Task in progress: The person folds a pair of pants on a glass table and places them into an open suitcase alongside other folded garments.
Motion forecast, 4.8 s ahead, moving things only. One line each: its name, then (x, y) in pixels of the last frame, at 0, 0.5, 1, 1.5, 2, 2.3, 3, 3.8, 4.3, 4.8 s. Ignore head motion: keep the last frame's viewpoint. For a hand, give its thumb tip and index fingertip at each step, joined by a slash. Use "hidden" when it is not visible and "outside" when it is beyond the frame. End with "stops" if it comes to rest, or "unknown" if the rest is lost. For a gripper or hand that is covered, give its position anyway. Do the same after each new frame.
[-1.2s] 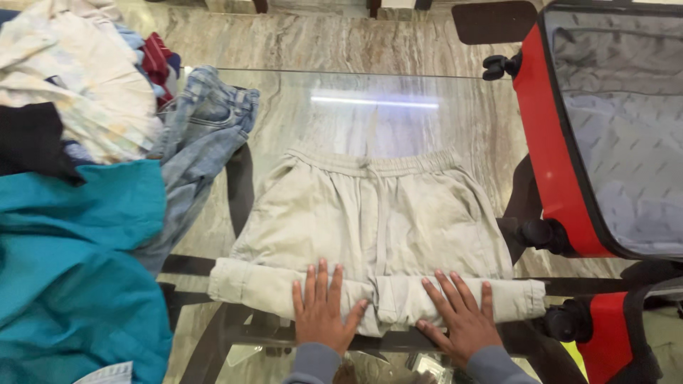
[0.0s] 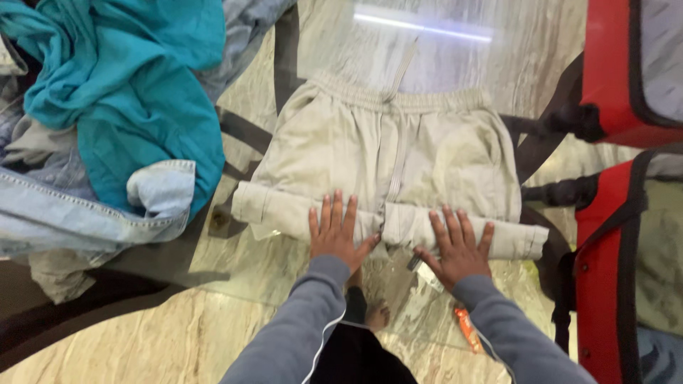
beige cargo pants: (391, 171) (389, 172) (392, 172) (393, 169) (395, 177) (396, 177) (348, 146) (328, 157) (335, 165) (338, 154)
left hand: (376, 236)/(351, 195) (358, 204)/(345, 178) (361, 150)/(358, 120) (374, 142)/(380, 110) (380, 141)/(385, 112) (380, 142)/(385, 111) (327, 86)/(350, 100) (292, 143)/(281, 117) (312, 115)/(304, 115) (330, 87)/(311, 83)
right hand: (418, 250)/(434, 211) (434, 215)/(445, 193) (469, 171)/(511, 143) (479, 220)/(524, 199) (509, 240)/(572, 268) (503, 232)/(517, 234) (312, 202)/(307, 170) (286, 217)/(286, 201) (388, 146)/(415, 137) (388, 124)/(395, 114)

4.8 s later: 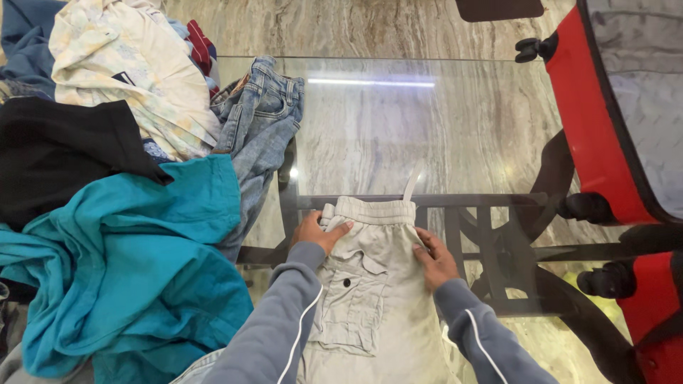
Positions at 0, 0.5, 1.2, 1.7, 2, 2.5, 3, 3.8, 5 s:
beige cargo pants: (371, 293) (377, 278) (380, 318) (382, 329) (380, 328) outside outside outside outside
left hand: (349, 226)/(320, 216) (355, 208)/(350, 190) outside/(332, 366) (350, 295)/(318, 261) (344, 316)/(304, 287) outside/(350, 375) outside/(451, 373) outside outside
right hand: (415, 247)/(415, 231) (429, 226)/(428, 208) (445, 382)/(429, 334) (433, 323)/(467, 289) (432, 340)/(459, 307) outside outside outside outside

